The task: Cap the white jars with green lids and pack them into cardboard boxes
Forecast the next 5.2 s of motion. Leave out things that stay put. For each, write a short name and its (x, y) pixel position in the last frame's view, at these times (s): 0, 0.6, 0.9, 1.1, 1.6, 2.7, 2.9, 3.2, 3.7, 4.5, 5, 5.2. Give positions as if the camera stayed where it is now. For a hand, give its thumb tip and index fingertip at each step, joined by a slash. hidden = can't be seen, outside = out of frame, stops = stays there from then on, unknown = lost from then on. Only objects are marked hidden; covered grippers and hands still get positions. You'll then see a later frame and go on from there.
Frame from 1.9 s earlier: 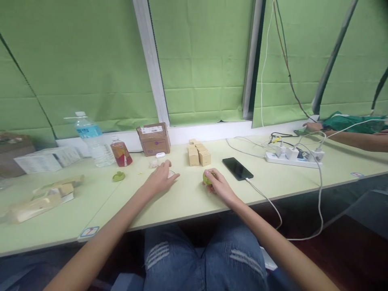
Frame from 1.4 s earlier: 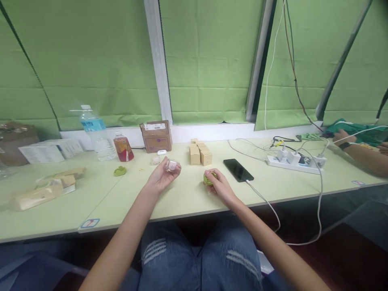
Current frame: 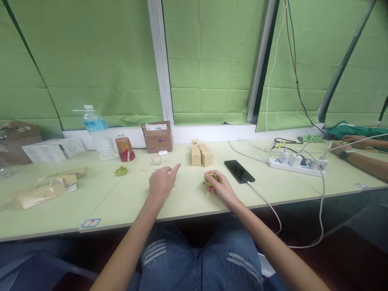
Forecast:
green lid with loop: (209, 181) (210, 180) (205, 177) (208, 176) (206, 174) (212, 176) (213, 173) (208, 176) (200, 181) hidden hidden hidden
small white jar: hidden hidden (165, 166) (191, 169) (198, 172) (205, 172) (207, 170) (206, 174) (204, 183) stops
left hand: (178, 164)/(172, 175) (175, 165)/(175, 169) (174, 164)/(169, 155) (197, 173)/(189, 164) (201, 170)/(200, 166) (206, 174)/(203, 171) (209, 177)/(206, 168) (206, 177)/(205, 169) (205, 185)/(202, 184) (203, 185)/(208, 188) (201, 186)/(205, 190) (201, 186)/(205, 189)
right hand: (206, 173)/(206, 177) (209, 171)/(208, 176) (209, 173)/(207, 172) (211, 172)/(208, 170) (207, 179)/(207, 167) (207, 179)/(207, 169) (208, 175)/(208, 167) (206, 178)/(205, 171) (204, 188)/(198, 181) (203, 187)/(199, 181) (203, 188)/(195, 180) (202, 188)/(197, 184)

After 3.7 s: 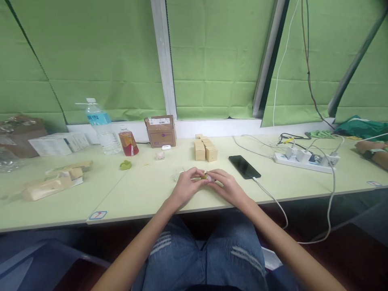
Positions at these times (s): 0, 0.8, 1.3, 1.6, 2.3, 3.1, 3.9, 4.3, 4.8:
green lid with loop: (204, 176) hidden hidden hidden hidden (212, 180) (216, 173) (218, 170) (213, 169)
small white jar: (209, 178) (209, 179) (208, 180) (207, 181) (207, 179) (206, 178) (210, 172) (212, 170) (209, 171)
clear plastic jar shell: (178, 174) (178, 174) (178, 174) (178, 174) (178, 174) (178, 174) (179, 172) (191, 170) (198, 175)
left hand: (209, 180)/(206, 178) (208, 180)/(212, 183) (205, 181)/(209, 185) (206, 181)/(209, 184) (209, 183)/(211, 176) (210, 183)/(210, 175) (188, 168)/(172, 167) (193, 174)/(190, 160) (199, 182)/(203, 170)
right hand: (208, 183)/(202, 176) (208, 182)/(203, 176) (207, 183)/(200, 175) (207, 182)/(201, 179) (208, 183)/(200, 172) (205, 190)/(203, 173) (210, 180)/(212, 169) (211, 177)/(215, 168) (211, 174)/(212, 163)

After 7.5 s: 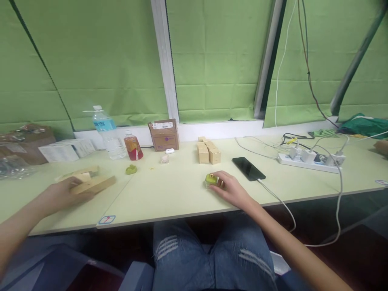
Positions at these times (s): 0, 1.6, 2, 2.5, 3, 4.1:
small kraft cardboard box: hidden (225, 181) (220, 180) (223, 182) (224, 183) (225, 192)
right hand: (211, 186)/(209, 178) (235, 164)/(220, 151) (222, 174)/(217, 159) (223, 175)/(220, 159) (222, 177)/(218, 154) (222, 171)/(215, 160)

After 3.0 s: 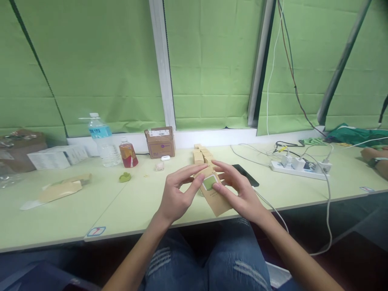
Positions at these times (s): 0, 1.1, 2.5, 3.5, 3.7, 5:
green lid with loop: hidden hidden (214, 173) (210, 185) (209, 187) hidden
small kraft cardboard box: (215, 192) (217, 201) (201, 191) (209, 193) stops
left hand: (204, 176)/(208, 167) (209, 186)/(215, 171) (204, 181)/(197, 184) (207, 183)/(207, 186) (204, 179)/(207, 184) (209, 188)/(210, 183)
right hand: (216, 185)/(212, 163) (216, 180)/(209, 168) (212, 180)/(212, 165) (211, 185)/(207, 180) (216, 178)/(215, 175) (211, 191)/(203, 188)

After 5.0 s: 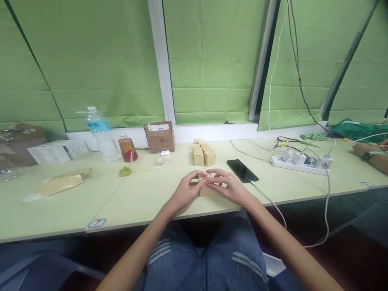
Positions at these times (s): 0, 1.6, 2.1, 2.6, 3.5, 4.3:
small kraft cardboard box: (206, 188) (202, 160) stops
green lid with loop: (125, 171) (125, 171) (132, 168) (151, 173) (201, 187) (208, 194)
left hand: (208, 182)/(209, 177) (153, 157)/(148, 157) (145, 170)/(139, 163) (176, 180)/(173, 183) (208, 193)/(205, 180) (213, 204)/(213, 181)
right hand: (210, 185)/(202, 182) (213, 183)/(207, 181) (213, 185)/(207, 184) (211, 185)/(206, 184) (213, 191)/(208, 191) (208, 192)/(208, 191)

